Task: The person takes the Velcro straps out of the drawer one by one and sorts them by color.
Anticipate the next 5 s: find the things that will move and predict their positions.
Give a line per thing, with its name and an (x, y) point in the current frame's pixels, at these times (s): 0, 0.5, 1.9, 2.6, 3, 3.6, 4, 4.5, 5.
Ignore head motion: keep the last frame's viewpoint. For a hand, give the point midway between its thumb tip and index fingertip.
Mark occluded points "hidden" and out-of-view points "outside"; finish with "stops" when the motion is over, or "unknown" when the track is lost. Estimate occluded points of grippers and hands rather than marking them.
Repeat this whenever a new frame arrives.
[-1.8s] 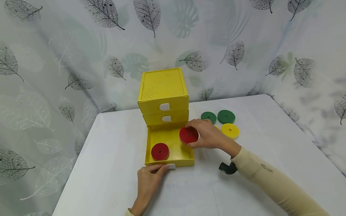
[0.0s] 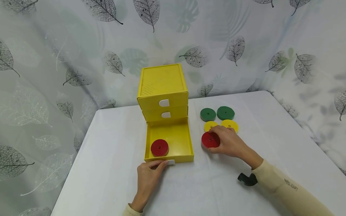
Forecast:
right hand: (211, 141) (213, 142) (215, 144) (212, 139) (204, 136) (184, 139) (174, 142) (167, 144) (162, 149)

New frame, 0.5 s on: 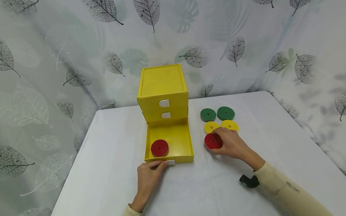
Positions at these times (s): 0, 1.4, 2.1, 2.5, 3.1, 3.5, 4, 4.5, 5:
right hand: (213, 143) (215, 144) (212, 139) (204, 136) (185, 139) (174, 142) (167, 144) (162, 149) (159, 152)

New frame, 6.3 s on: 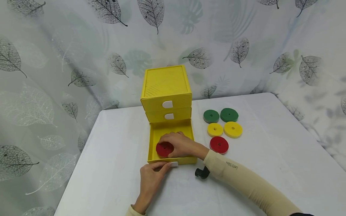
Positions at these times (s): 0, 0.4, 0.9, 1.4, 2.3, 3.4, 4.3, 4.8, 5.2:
red Velcro strap roll: (165, 149) (166, 145) (168, 141) (171, 139) (179, 136) (188, 135) (203, 133) (211, 133) (218, 133)
right hand: (164, 151) (165, 148) (167, 144) (171, 141) (178, 139) (188, 136) (202, 134) (210, 134) (218, 134)

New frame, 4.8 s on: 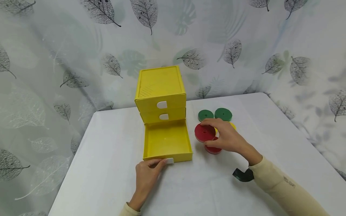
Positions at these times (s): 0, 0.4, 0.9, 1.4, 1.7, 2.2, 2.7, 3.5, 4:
yellow plastic drawer: (168, 143) (168, 142) (168, 140) (167, 138) (167, 136) (166, 134) (166, 131) (166, 129) (166, 127)
red Velcro strap roll: (205, 133) (212, 133) (220, 134) (227, 136) (229, 137) (232, 139) (234, 142) stops
left hand: (168, 161) (167, 159) (167, 155) (167, 152) (167, 149) (166, 144) (166, 139) (166, 134) (166, 131)
right hand: (204, 134) (212, 134) (220, 135) (227, 137) (230, 138) (233, 141) (234, 144) stops

